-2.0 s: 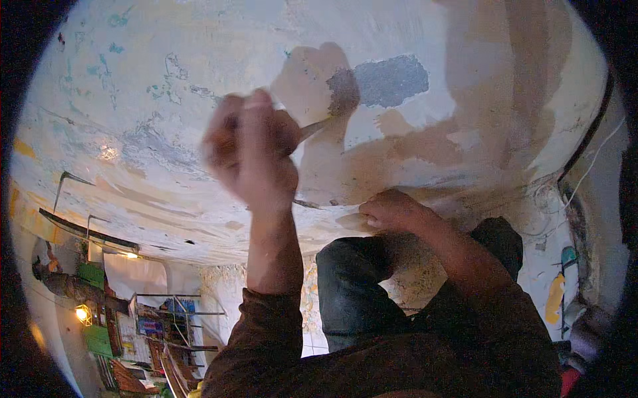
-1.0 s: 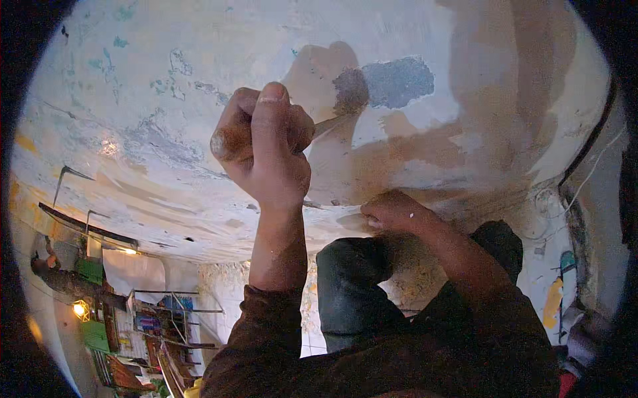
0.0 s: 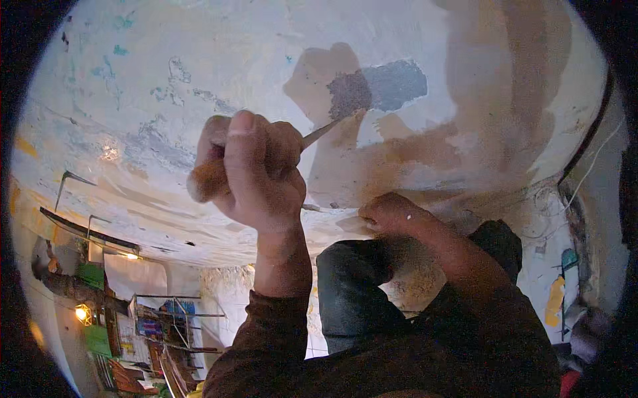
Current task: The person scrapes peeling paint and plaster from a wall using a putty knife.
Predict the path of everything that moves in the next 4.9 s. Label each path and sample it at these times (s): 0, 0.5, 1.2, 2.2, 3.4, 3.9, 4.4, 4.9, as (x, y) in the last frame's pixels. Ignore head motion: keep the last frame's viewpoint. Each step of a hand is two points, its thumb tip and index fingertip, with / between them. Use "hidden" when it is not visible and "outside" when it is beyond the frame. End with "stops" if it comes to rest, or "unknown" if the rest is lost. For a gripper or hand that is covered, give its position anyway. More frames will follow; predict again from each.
putty knife with wooden handle: (299, 144) (311, 134) (311, 138) (305, 140) (329, 278) (305, 286) (262, 227) (297, 152)
left hand: (255, 103)/(258, 142) (274, 96)/(266, 133) (261, 104)/(262, 132) (265, 100)/(260, 133) (316, 269)/(321, 283) (290, 277)/(297, 293) (203, 228)/(224, 243) (242, 137)/(248, 161)
right hand: (371, 224)/(375, 217) (371, 225)/(375, 218) (372, 224)/(375, 218) (372, 224)/(374, 218) (536, 258)/(538, 254) (524, 238)/(526, 224) (392, 250)/(395, 242) (384, 263)/(383, 255)

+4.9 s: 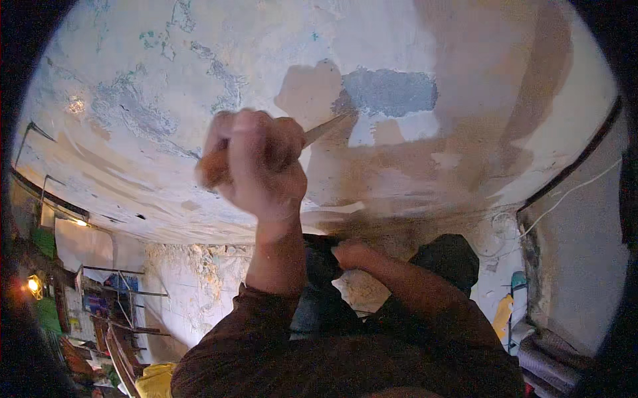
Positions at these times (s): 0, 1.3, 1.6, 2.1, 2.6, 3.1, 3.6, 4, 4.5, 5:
putty knife with wooden handle: (301, 140) (339, 129) (360, 130) (360, 131) (366, 134) (380, 133) (397, 133) (393, 138) (336, 157) (288, 266)
left hand: (240, 109)/(240, 138) (286, 96)/(280, 134) (301, 92)/(306, 123) (324, 101)/(324, 125) (316, 103)/(310, 138) (329, 96)/(328, 133) (359, 88)/(351, 125) (374, 80)/(370, 115) (267, 140)/(276, 173) (290, 265)/(285, 277)
right hand: (338, 260)/(337, 252) (341, 267)/(340, 258) (339, 270)/(337, 259) (341, 275)/(338, 261) (340, 265)/(338, 260) (339, 264)/(337, 257) (340, 262)/(339, 256) (337, 261)/(334, 256) (340, 267)/(338, 256) (351, 265)/(348, 251)

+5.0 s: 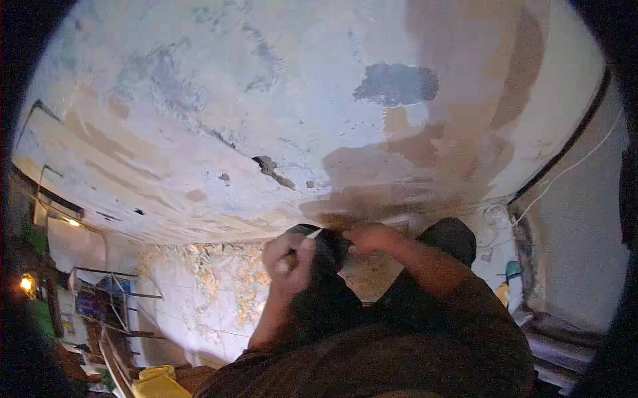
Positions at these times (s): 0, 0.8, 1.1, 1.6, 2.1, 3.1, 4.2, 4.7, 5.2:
putty knife with wooden handle: (306, 242) (273, 269) (289, 297) (296, 288) (344, 223) (366, 132) (367, 127) (383, 123) (383, 127)
left hand: (308, 240)/(303, 253) (267, 252)/(269, 268) (254, 291)/(258, 303) (251, 272)/(267, 286) (310, 249)/(318, 234) (356, 162)/(352, 138) (352, 149)/(349, 134) (365, 146)/(366, 129) (368, 148)/(368, 132)
right hand: (355, 253)/(350, 241) (473, 274)/(477, 259) (483, 211)/(489, 193) (416, 261)/(414, 242) (380, 213)/(378, 195) (371, 138)/(376, 100) (378, 121)/(382, 92) (392, 119)/(397, 88) (396, 123)/(397, 91)

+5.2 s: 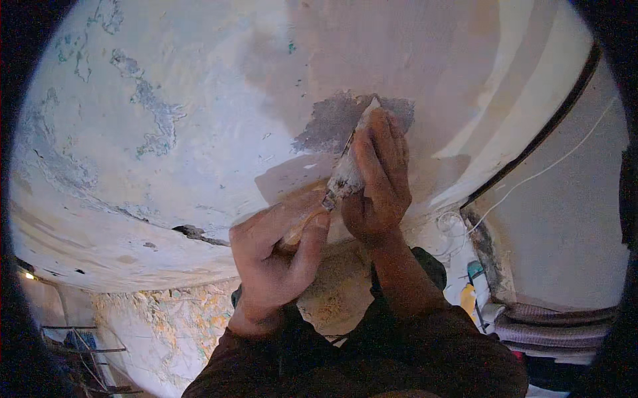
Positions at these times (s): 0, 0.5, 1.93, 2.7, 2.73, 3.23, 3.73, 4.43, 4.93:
putty knife with wooden handle: (339, 186) (372, 175) (364, 175) (366, 188) (367, 189) (362, 189) (387, 183) (367, 192) (289, 218)
left hand: (319, 217)/(317, 195) (344, 205)/(345, 180) (340, 206)/(339, 184) (342, 216)/(341, 194) (343, 215)/(343, 194) (338, 215)/(340, 192) (365, 210)/(368, 186) (364, 210)/(361, 185) (286, 239)/(280, 215)
right hand: (356, 178)/(357, 131) (379, 165)/(392, 119) (377, 170)/(384, 124) (371, 182)/(383, 138) (373, 182)/(385, 137) (362, 182)/(388, 139) (391, 169)/(403, 134) (377, 177)/(394, 142) (289, 230)/(320, 184)

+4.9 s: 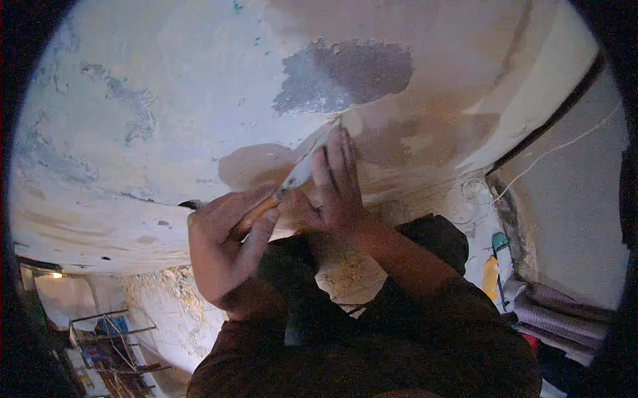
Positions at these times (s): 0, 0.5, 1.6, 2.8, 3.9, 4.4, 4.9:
putty knife with wooden handle: (288, 186) (342, 164) (293, 227) (203, 160) (199, 156) (192, 145) (185, 143)
left hand: (281, 208)/(276, 183) (327, 190)/(324, 165) (285, 244)/(269, 219) (197, 161)/(157, 134) (193, 157)/(149, 135) (182, 147)/(143, 129) (177, 146)/(140, 133)
right hand: (294, 197)/(320, 148) (323, 181)/(360, 131) (295, 246)/(297, 240) (217, 194)/(234, 171) (213, 180)/(227, 160) (207, 169)/(223, 146) (201, 172)/(218, 143)

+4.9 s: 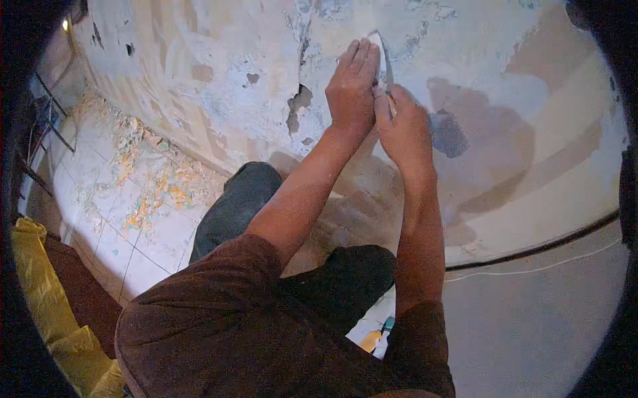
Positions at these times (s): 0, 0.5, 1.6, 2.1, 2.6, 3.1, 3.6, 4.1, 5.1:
putty knife with wooden handle: (382, 80) (370, 52) (343, 190) (346, 215) (355, 211) (324, 169) (333, 108) (340, 106) (333, 116)
left hand: (371, 73)/(373, 49) (361, 50)/(367, 25) (329, 208)/(337, 182) (302, 237)/(307, 230) (316, 191)/(324, 167) (321, 161)/(331, 138) (327, 102)/(337, 78) (336, 99)/(340, 74) (335, 105)/(338, 79)
right hand: (379, 96)/(387, 96) (365, 69)/(374, 68) (349, 189)/(358, 185) (348, 222)/(356, 223) (355, 224)/(357, 229) (320, 183)/(329, 177) (324, 118)/(330, 116) (335, 117)/(342, 115) (328, 137)/(341, 113)

